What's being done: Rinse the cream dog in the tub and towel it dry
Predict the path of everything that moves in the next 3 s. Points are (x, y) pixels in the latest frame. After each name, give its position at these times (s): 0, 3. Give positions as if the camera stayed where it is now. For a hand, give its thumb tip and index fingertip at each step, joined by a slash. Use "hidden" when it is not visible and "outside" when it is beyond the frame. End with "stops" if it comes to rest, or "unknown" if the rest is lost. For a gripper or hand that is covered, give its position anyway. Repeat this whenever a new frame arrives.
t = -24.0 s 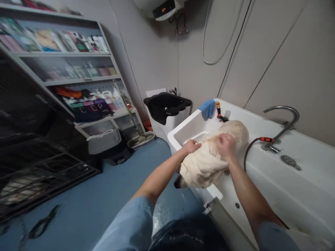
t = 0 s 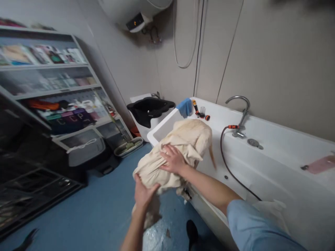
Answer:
cream towel: (167, 162) (166, 139)
left hand: (158, 183)/(140, 174) (158, 137)/(159, 133)
right hand: (162, 171)/(162, 157) (178, 130)/(179, 125)

